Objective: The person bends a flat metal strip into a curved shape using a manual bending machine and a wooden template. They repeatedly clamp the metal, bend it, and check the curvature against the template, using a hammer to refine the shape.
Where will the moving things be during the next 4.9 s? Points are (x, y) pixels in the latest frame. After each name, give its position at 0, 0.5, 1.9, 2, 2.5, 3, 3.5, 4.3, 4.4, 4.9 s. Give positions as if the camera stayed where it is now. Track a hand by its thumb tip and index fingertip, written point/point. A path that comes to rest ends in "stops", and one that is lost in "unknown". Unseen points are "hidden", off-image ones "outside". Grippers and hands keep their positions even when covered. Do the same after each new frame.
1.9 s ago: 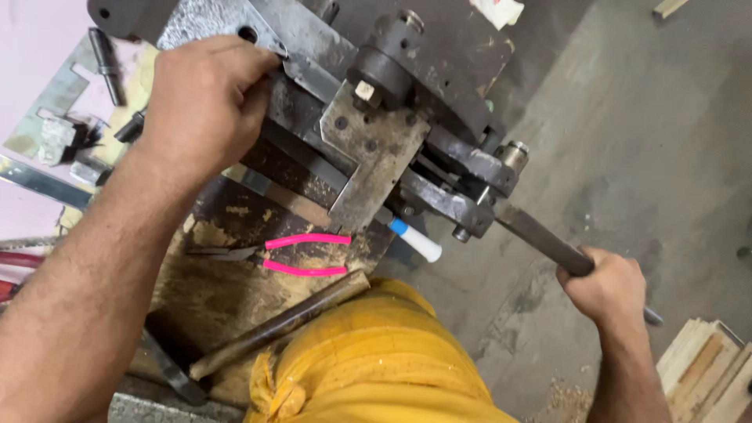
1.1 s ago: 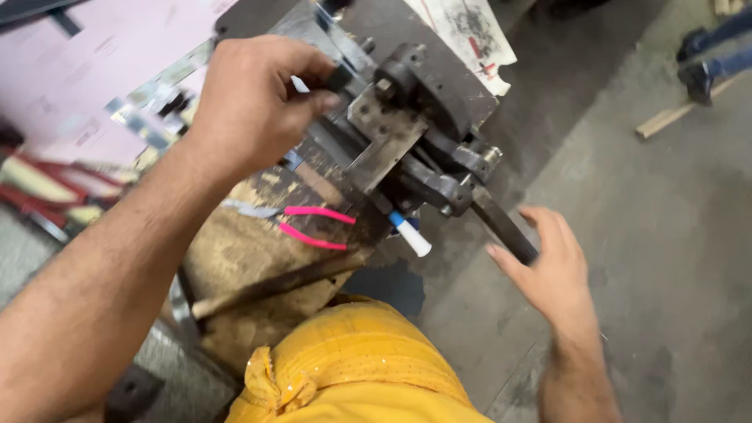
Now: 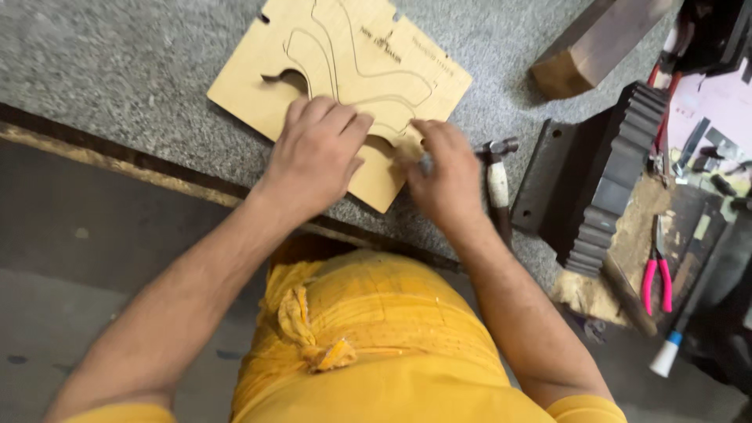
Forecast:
curved steel strip: (335, 127) (303, 99) (301, 96) (346, 127) (310, 141) (315, 140) (314, 138) (359, 158) (401, 171) (630, 226)
left hand: (362, 152)/(366, 116) (353, 117)/(364, 121) (371, 127)/(375, 111) (351, 130)/(358, 86) (274, 104)/(274, 79) (264, 80)/(272, 82) (276, 103)/(274, 74) (330, 139)/(342, 150) (360, 150)/(391, 162) (586, 219)/(609, 230)
right hand: (405, 153)/(415, 120) (421, 144)/(427, 131) (393, 130)/(387, 123) (396, 131)/(388, 123) (387, 133)/(385, 128) (388, 131)/(387, 126) (387, 133)/(388, 128) (425, 130)/(423, 118) (480, 133)/(484, 116) (677, 355)/(711, 354)

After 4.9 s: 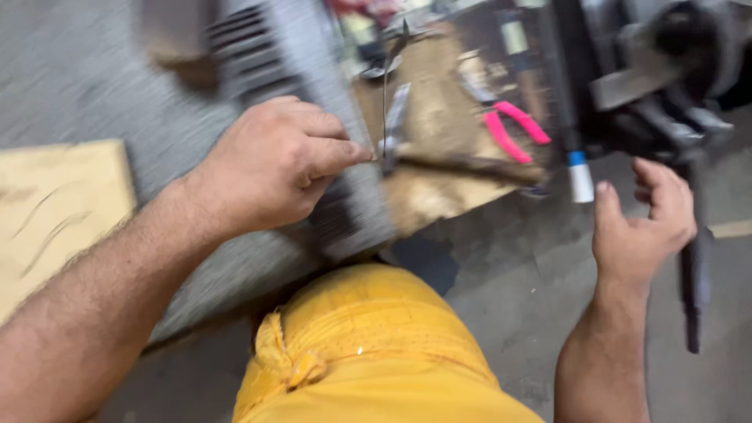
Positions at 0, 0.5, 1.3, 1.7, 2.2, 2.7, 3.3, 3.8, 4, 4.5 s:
curved steel strip: (384, 135) (539, 39) (521, 26) (530, 40) (493, 141) (115, 275) (96, 262) (89, 255) (95, 255) (101, 255)
bending machine lever: (693, 258) (620, 271) (626, 264) (640, 276) (194, 340) stops
left hand: (332, 166)/(363, 159) (497, 47)/(532, 45) (490, 44)/(516, 34) (496, 40)/(522, 38) (437, 169)/(469, 160) (76, 300)/(100, 285) (83, 278)/(76, 262) (76, 276)/(83, 280) (83, 279)/(89, 283) (90, 275)/(97, 279)
right hand: (603, 190)/(636, 166) (589, 280)/(607, 294) (603, 293)/(613, 299) (601, 295)/(609, 300) (591, 229)/(611, 218) (317, 266)/(316, 258) (137, 235)/(102, 212) (134, 224)/(115, 224) (137, 224)/(121, 223) (140, 219)/(121, 223)

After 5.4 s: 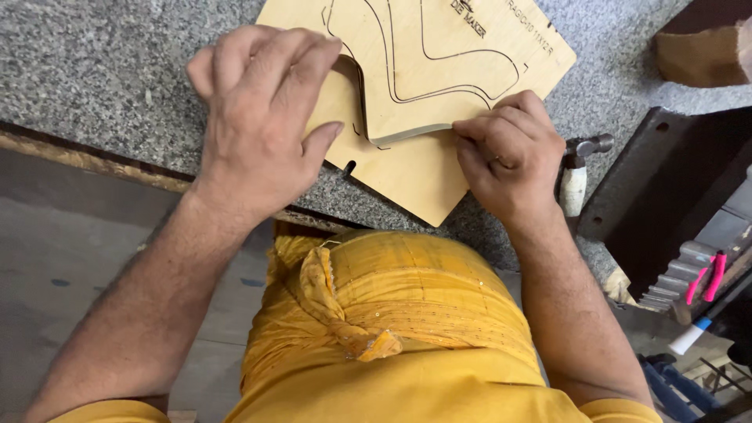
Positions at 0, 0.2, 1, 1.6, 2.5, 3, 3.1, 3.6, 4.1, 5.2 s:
curved steel strip: (372, 141) (371, 144) (374, 145) (377, 136) (376, 141) (436, 172) (486, 193) (748, 193) (723, 209) (695, 208)
hammer with white-taped handle: (572, 192) (572, 192) (572, 192) (572, 192) (572, 192) (572, 192) (572, 192) (587, 211) (628, 342) outside
left hand: (335, 126)/(327, 57) (315, 83)/(317, 63) (307, 69)/(317, 66) (314, 74)/(319, 46) (310, 88)/(314, 55) (370, 138)/(368, 109) (412, 164)/(414, 136) (652, 200)/(668, 186) (661, 193)/(660, 180) (656, 184)/(644, 181)
right hand: (464, 133)/(464, 126) (463, 135)/(462, 127) (466, 134)/(464, 129) (463, 134)/(464, 127) (464, 136)/(466, 128) (541, 159)/(539, 161) (596, 183)/(601, 188) (565, 260)/(614, 239) (632, 380)/(631, 348) (708, 330)/outside

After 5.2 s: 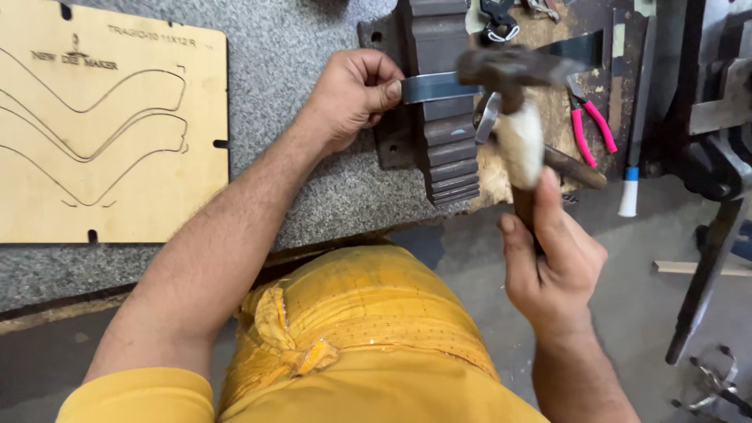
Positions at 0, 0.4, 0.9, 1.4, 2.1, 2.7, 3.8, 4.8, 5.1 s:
curved steel strip: (461, 83) (486, 73) (480, 74) (310, 64) (149, 212) (116, 209) (116, 212) (100, 193) (102, 207)
hammer with white-taped handle: (519, 143) (483, 143) (474, 122) (378, 205) (330, 158) stops
left hand: (404, 85)/(397, 88) (403, 87)/(396, 90) (400, 85)/(394, 90) (196, 85)/(196, 87) (43, 203)/outside (24, 169)/(35, 165) (50, 177)/(22, 161) (24, 167)/(21, 149) (19, 185)/outside
right hand: (504, 204)/(537, 160) (492, 212)/(510, 168) (486, 196)/(501, 148) (413, 249)/(405, 222) (220, 192)/(201, 168) (155, 183)/(119, 184) (160, 182)/(129, 190) (172, 175)/(140, 175) (184, 188)/(138, 183)

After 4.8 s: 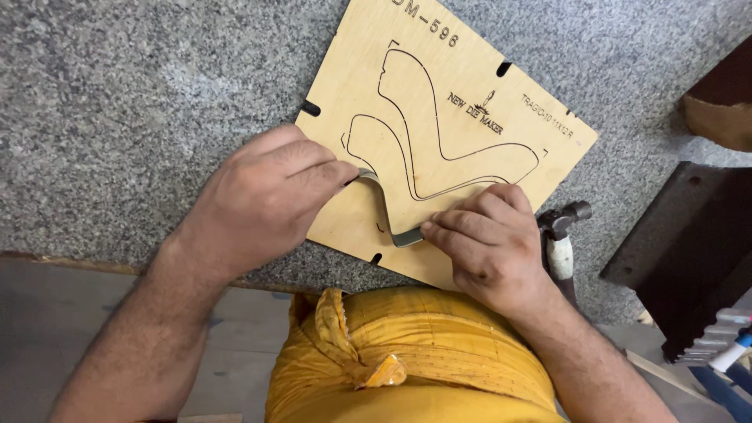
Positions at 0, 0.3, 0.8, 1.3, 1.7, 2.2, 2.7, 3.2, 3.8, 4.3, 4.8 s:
curved steel strip: (396, 239) (408, 260) (516, 270) (645, 276) (644, 274) (638, 274) (617, 262) (607, 259) (598, 254) (654, 279) (680, 298)
hammer with white-taped handle: (560, 258) (560, 258) (560, 258) (534, 304) (671, 382) (733, 384) (698, 337) (699, 378) (681, 342) (713, 369) (710, 351)
left hand: (337, 183)/(350, 169) (351, 218)/(346, 189) (538, 253)/(545, 234) (685, 284)/(685, 267) (669, 287)/(654, 267) (664, 286)/(653, 268) (638, 278)/(633, 262) (624, 272)/(620, 257) (615, 265)/(613, 250) (676, 291)/(663, 273) (709, 299)/(695, 289)
right hand: (447, 234)/(428, 227) (463, 259)/(442, 247) (573, 379)/(612, 356) (556, 354)/(564, 334) (636, 413)/(664, 394) (703, 412)/outside (674, 393)/(719, 384) (680, 403)/(733, 401) (674, 396)/(733, 389) (677, 406)/(748, 411) (686, 398)/(745, 394)

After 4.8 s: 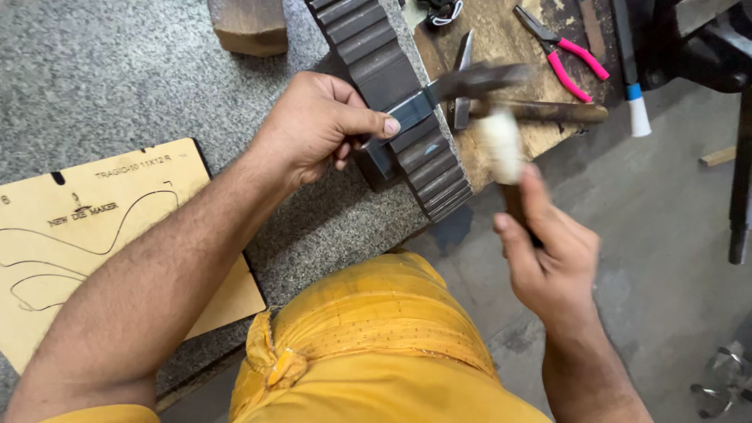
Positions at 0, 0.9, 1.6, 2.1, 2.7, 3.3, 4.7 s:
curved steel strip: (378, 139) (374, 129) (110, 289) (149, 253) (158, 254) (162, 252) (129, 303)
hammer with white-taped handle: (503, 146) (524, 152) (278, 166) stops
left hand: (393, 119)/(363, 126) (386, 118)/(359, 124) (78, 286)/(71, 287) (150, 268)/(153, 272) (155, 276)/(161, 273) (155, 274)/(164, 277) (36, 278)/(59, 277)
right hand: (501, 213)/(523, 165) (507, 231)/(543, 186) (295, 251)/(266, 226) (182, 230)/(163, 230) (193, 221)/(184, 225) (198, 222)/(190, 225) (178, 242)/(153, 253)

